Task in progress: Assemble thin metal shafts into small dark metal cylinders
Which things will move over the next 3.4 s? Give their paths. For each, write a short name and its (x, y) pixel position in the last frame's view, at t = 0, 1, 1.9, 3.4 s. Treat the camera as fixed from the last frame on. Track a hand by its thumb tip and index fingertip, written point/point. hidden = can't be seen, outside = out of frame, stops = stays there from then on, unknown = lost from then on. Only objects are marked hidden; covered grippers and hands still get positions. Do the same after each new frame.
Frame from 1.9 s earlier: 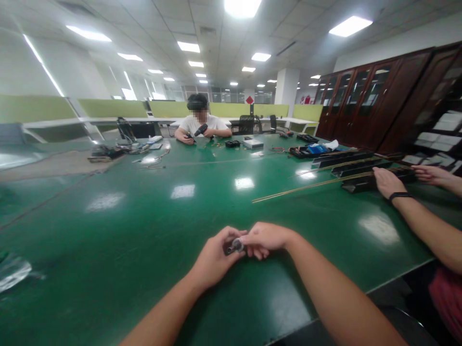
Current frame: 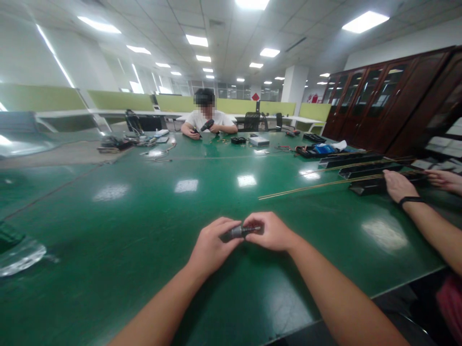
right hand: (248, 238)/(244, 230) (248, 239)/(246, 235) (248, 237)/(248, 233) (253, 230)/(253, 227)

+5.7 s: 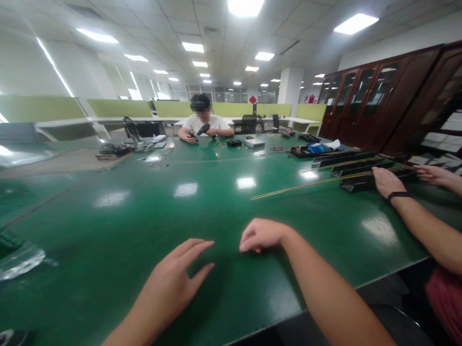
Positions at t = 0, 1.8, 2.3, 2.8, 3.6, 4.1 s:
small dark metal cylinder with thin shaft: (10, 337) (10, 337) (82, 282) (124, 250) (222, 236) (221, 236)
right hand: (241, 253)/(242, 252) (240, 254)/(236, 249) (237, 254)/(235, 250) (234, 260)/(242, 260) (225, 248)/(239, 253) (227, 235)/(239, 250)

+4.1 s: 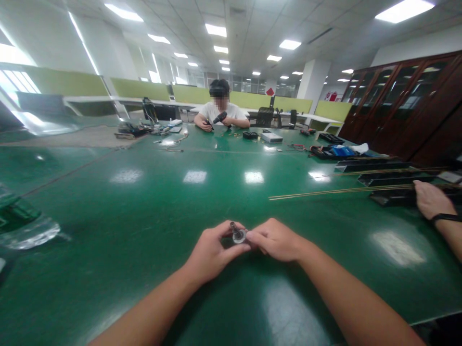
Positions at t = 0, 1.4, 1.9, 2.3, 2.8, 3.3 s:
right hand: (246, 236)/(258, 254) (250, 250)/(247, 240) (252, 249)/(247, 242) stops

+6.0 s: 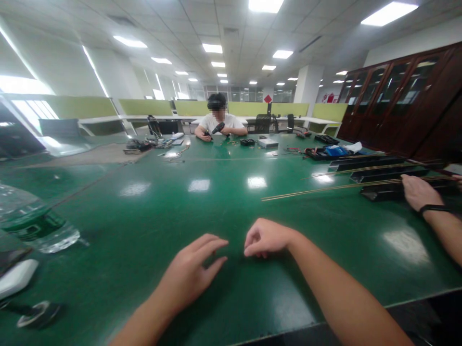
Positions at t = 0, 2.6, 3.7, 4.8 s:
small dark metal cylinder with thin shaft: (38, 314) (146, 230) (229, 232) (230, 231)
left hand: (221, 259)/(227, 247) (159, 232)/(150, 225) (236, 240)/(237, 227) (235, 237)/(234, 230)
right hand: (245, 259)/(247, 255) (247, 256)/(245, 250) (246, 240)/(242, 234) (245, 237)/(242, 234)

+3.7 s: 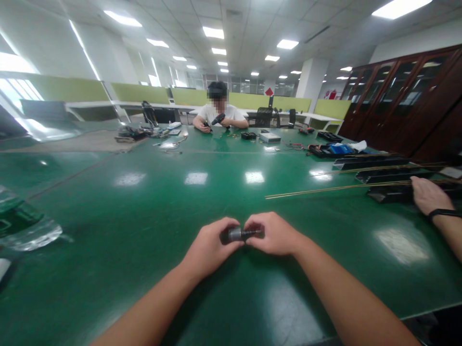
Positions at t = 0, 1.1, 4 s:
small dark metal cylinder with thin shaft: (235, 235) (235, 234) (27, 328)
left hand: (239, 241)/(241, 227) (239, 238)/(238, 230) (220, 259)/(226, 242)
right hand: (250, 242)/(246, 235) (249, 238)/(245, 235) (255, 260)/(259, 263)

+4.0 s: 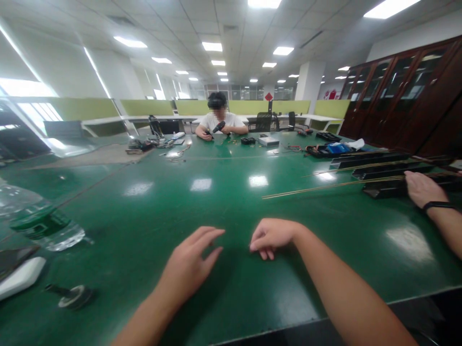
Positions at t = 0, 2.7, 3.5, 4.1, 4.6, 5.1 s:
small dark metal cylinder with thin shaft: (74, 297) hidden (229, 229) (229, 226) (229, 228) (230, 230)
right hand: (252, 253)/(255, 257) (257, 257)/(255, 251) (245, 240)/(242, 227) (244, 242)/(242, 232) (242, 242)/(239, 228) (243, 238)/(240, 230)

